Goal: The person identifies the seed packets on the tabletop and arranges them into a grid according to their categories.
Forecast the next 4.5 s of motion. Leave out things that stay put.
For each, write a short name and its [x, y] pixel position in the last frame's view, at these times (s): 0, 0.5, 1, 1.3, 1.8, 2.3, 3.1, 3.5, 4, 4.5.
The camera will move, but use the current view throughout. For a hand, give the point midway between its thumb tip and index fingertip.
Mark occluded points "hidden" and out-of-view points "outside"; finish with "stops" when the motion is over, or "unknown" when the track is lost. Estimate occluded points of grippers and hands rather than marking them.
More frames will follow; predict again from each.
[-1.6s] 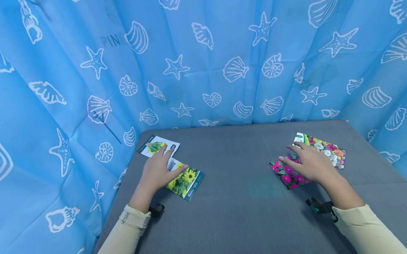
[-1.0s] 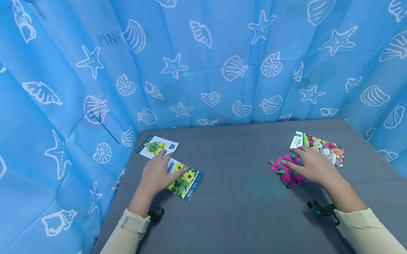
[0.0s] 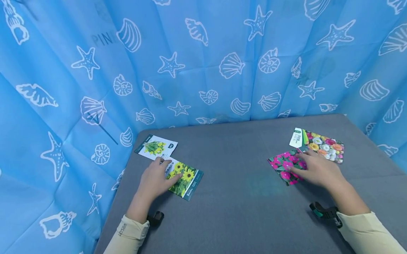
sunflower seed packet: [181, 178] [181, 178] [181, 178] [181, 178] [181, 177] [181, 177] [182, 178] [182, 177] [185, 176] [188, 175]
left hand: [180, 168] [181, 170] [183, 172] [184, 174] [184, 176] [185, 177] [187, 177] [189, 177] [192, 177] [195, 177]
right hand: [297, 162] [297, 164] [298, 165] [298, 165] [298, 166] [298, 166] [298, 167] [295, 168] [291, 169] [288, 169]

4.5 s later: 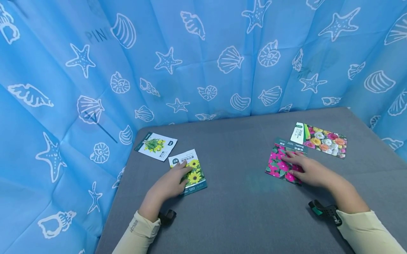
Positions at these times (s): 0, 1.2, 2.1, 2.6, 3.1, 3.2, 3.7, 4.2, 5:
pink flower seed packet: [286, 161] [279, 161] stops
right hand: [289, 165] [281, 165] [278, 168] [279, 168] [279, 168] [279, 168] [278, 167] [281, 166] [282, 166]

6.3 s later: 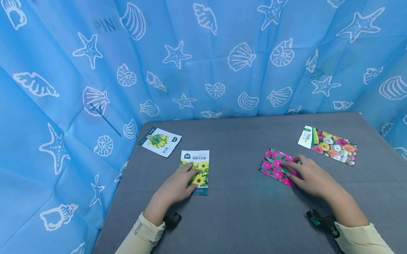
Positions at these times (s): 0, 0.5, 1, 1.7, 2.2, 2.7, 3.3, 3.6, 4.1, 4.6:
sunflower seed packet: [194, 172] [194, 172] [194, 172] [194, 172] hidden hidden [198, 171] [199, 171] [202, 172] [205, 172]
right hand: [288, 170] [291, 170] [289, 175] [287, 174] [286, 172] [283, 176] [282, 176] [280, 175] [280, 175] [276, 174]

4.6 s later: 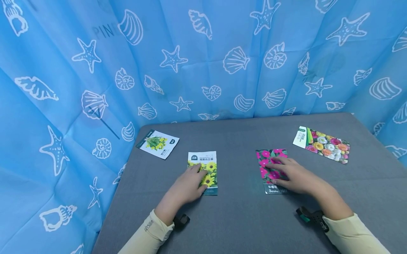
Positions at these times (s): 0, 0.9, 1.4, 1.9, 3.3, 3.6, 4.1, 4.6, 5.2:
sunflower seed packet: [202, 173] [207, 174] [211, 176] [212, 177] [216, 183] stops
pink flower seed packet: [276, 171] [267, 172] [262, 173] [258, 175] [252, 178] stops
left hand: [212, 178] [218, 180] [220, 182] [222, 183] [228, 188] stops
right hand: [271, 173] [263, 174] [258, 176] [254, 178] [247, 181] stops

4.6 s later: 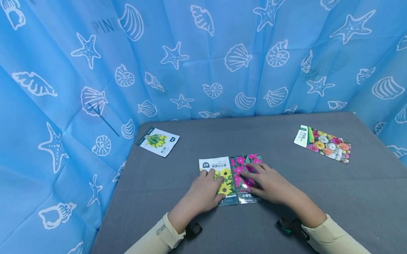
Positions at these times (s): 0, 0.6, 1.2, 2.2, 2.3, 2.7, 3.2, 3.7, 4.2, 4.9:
left hand: [229, 186] [229, 187] [229, 186] [227, 183] [226, 182] [220, 178] [211, 173] [202, 168] [195, 165] [187, 159]
right hand: [247, 181] [247, 181] [246, 180] [249, 177] [249, 175] [252, 170] [260, 163] [267, 159] [271, 156] [277, 152]

